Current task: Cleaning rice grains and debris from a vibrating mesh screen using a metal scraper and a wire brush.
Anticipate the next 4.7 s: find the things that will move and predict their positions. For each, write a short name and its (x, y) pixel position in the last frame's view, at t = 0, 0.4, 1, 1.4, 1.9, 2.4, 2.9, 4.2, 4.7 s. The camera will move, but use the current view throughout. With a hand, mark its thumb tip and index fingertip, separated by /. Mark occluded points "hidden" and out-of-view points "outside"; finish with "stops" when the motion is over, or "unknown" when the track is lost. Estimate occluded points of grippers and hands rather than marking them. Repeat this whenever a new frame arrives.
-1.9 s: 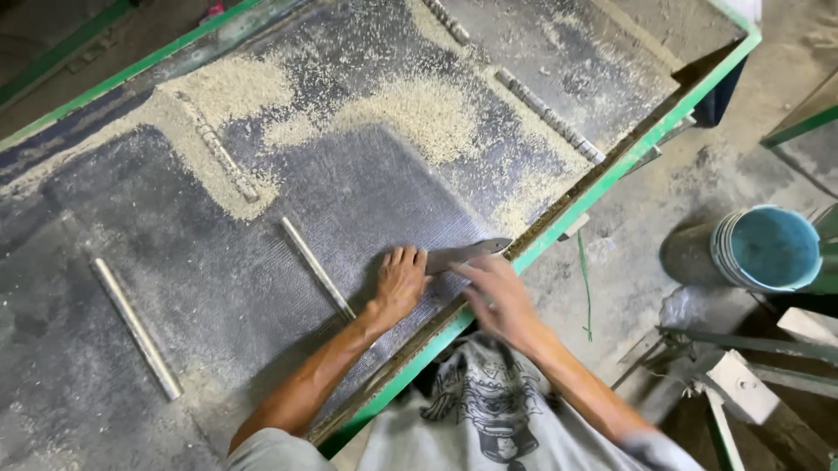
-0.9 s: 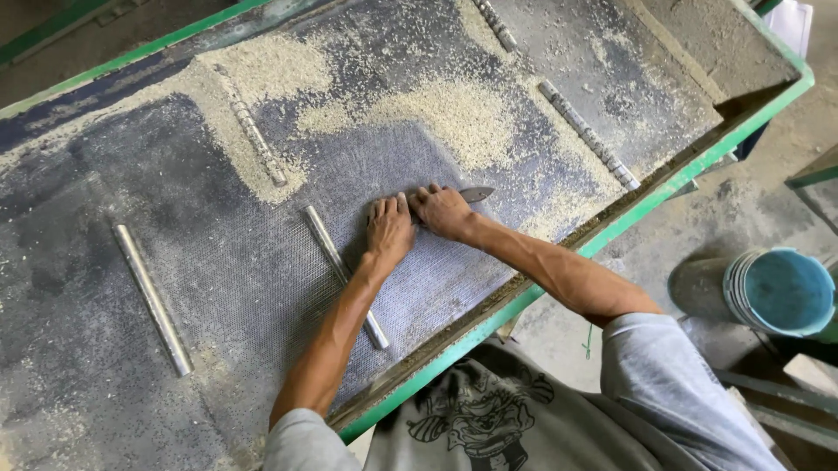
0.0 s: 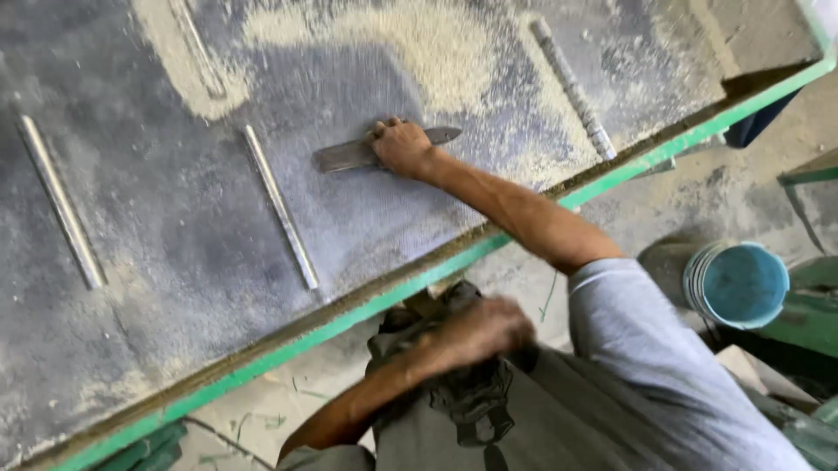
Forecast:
flat dark metal scraper blade: (384, 149) (385, 180) (434, 260) (430, 212) (431, 222) (460, 238) (448, 233) (400, 251) (402, 250)
left hand: (521, 339)/(531, 330) (411, 190)/(398, 150) (449, 273)/(445, 249) (446, 229)/(440, 205) (433, 243)/(426, 209) (458, 258)/(452, 223) (459, 252)/(452, 216) (417, 269)/(410, 239) (420, 265)/(411, 235)
right hand: (384, 152)/(375, 135) (494, 255)/(512, 262) (568, 406)/(549, 425) (518, 387)/(512, 385) (524, 377)/(530, 359) (518, 402)/(520, 393) (564, 448)/(558, 438) unknown

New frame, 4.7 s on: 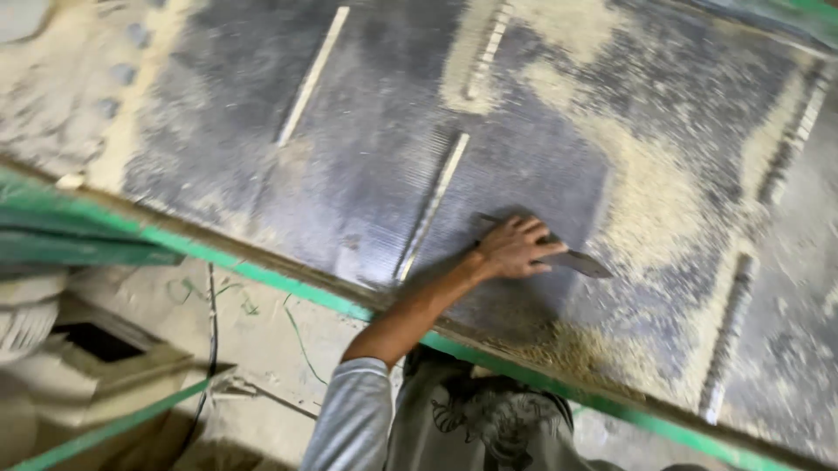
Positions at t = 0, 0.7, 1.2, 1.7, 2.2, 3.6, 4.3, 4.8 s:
flat dark metal scraper blade: (547, 249) (559, 246) (602, 261) (596, 268) (637, 165) (339, 203) (281, 161) (275, 163)
left hand: (549, 272)/(565, 246) (562, 273)/(580, 246) (590, 277)/(619, 256) (571, 279)/(585, 249) (614, 180)/(629, 151) (324, 202)/(334, 175) (265, 157)/(273, 146) (276, 151)/(279, 147)

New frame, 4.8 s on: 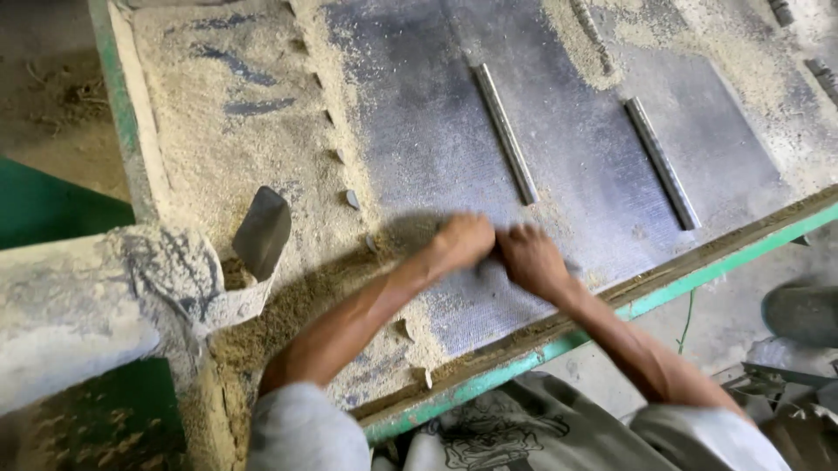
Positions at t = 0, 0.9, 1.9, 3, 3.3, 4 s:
flat dark metal scraper blade: (500, 253) (572, 250) (587, 174) (616, 209) (646, 180) (794, 225)
left hand: (478, 244)/(474, 240) (538, 255)/(549, 236) (561, 164)/(570, 148) (587, 199)/(607, 187) (628, 175)/(642, 151) (772, 256)/(758, 230)
right hand: (495, 258)/(502, 249) (573, 263)/(567, 233) (590, 181)/(592, 155) (615, 213)/(624, 200) (642, 183)/(646, 168) (802, 243)/(785, 225)

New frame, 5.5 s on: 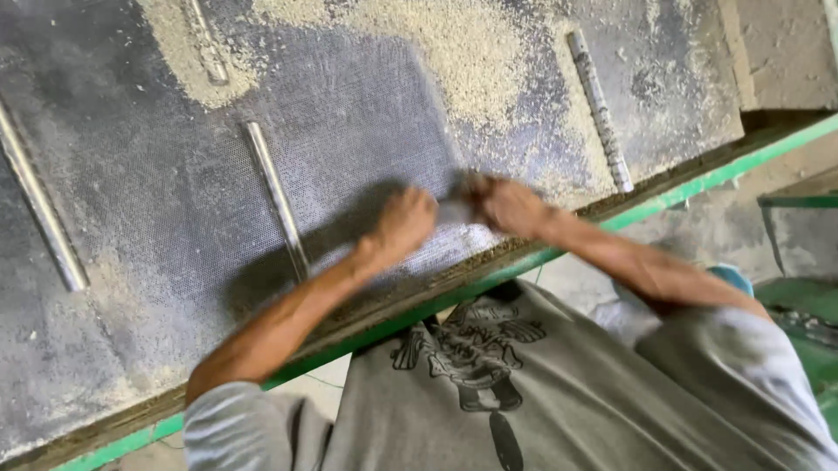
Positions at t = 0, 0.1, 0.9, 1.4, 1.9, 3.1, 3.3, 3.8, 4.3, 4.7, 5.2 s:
flat dark metal scraper blade: (458, 209) (476, 241) (478, 224) (431, 231) (406, 107) (418, 139) (424, 58) (402, 137) (389, 142) (391, 126) (378, 147)
left hand: (427, 224)/(427, 203) (447, 247)/(446, 227) (433, 247)/(442, 219) (386, 248)/(397, 215) (356, 133)/(361, 104) (369, 134)/(374, 117) (365, 59)/(371, 30) (368, 162)/(367, 123) (244, 202)/(232, 183) (231, 213)/(225, 198) (247, 218)/(242, 204)
right hand: (481, 213)/(477, 204) (492, 243)/(482, 226) (484, 237)/(470, 214) (443, 233)/(440, 213) (406, 121)/(396, 96) (409, 149)/(412, 120) (410, 70)/(408, 35) (393, 160)/(394, 123) (397, 167)/(401, 124) (399, 156)/(403, 113) (386, 171)/(386, 130)

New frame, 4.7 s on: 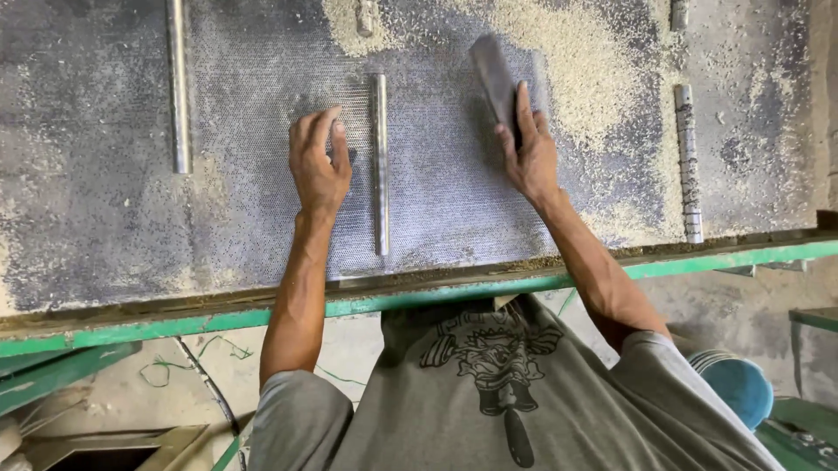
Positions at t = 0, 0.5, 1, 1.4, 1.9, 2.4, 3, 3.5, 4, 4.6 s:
flat dark metal scraper blade: (504, 99) (485, 115) (471, 158) (471, 179) (479, 147) (477, 156) (506, 42) (475, 146) (491, 127) (510, 58)
left hand: (341, 127)/(340, 112) (351, 137)/(349, 123) (344, 142)/(344, 124) (341, 187)/(335, 166) (334, 186)/(333, 173) (337, 186)/(336, 173) (344, 191)/(343, 179) (443, 144)/(453, 114) (439, 125)/(448, 113) (458, 59)/(475, 47)
right hand: (500, 130)/(520, 91) (484, 140)/(499, 101) (474, 187)/(478, 146) (483, 198)/(486, 160) (487, 167)/(498, 129) (481, 179)/(492, 141) (505, 61)/(516, 50) (461, 159)/(470, 128) (480, 143)/(481, 109) (493, 75)/(501, 40)

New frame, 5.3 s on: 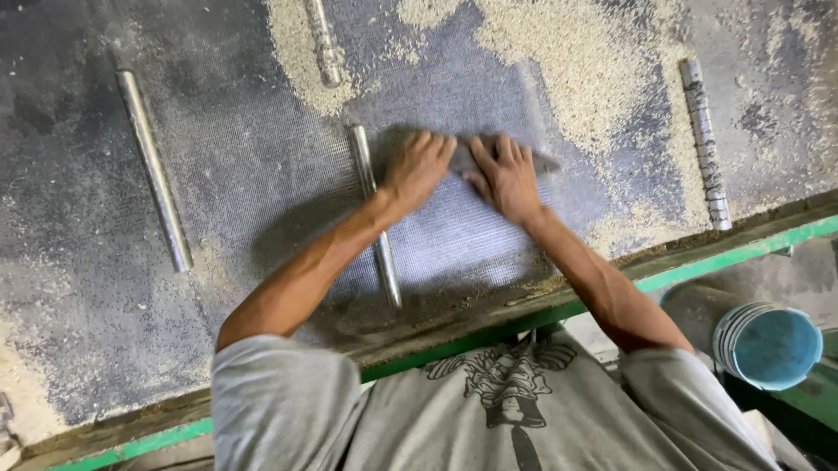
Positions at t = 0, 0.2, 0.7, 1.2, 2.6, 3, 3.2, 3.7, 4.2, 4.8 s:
flat dark metal scraper blade: (484, 154) (493, 173) (493, 193) (505, 161) (541, 286) (508, 285) (543, 286) (527, 279) (531, 277) (475, 254)
left hand: (437, 164)/(448, 140) (445, 170)/(454, 147) (445, 189)/(457, 165) (463, 170)/(465, 146) (506, 300)/(504, 299) (482, 315)/(481, 308) (508, 307)/(504, 302) (496, 305)/(493, 306) (501, 293)/(499, 292) (461, 272)/(454, 269)
right hand: (463, 176)/(472, 139) (470, 186)/(480, 151) (475, 211)/(483, 175) (484, 187)/(492, 153) (541, 302)/(516, 283) (511, 299)/(494, 278) (536, 300)/(518, 282) (533, 295)/(517, 277) (526, 290)/(514, 268) (487, 273)/(480, 252)

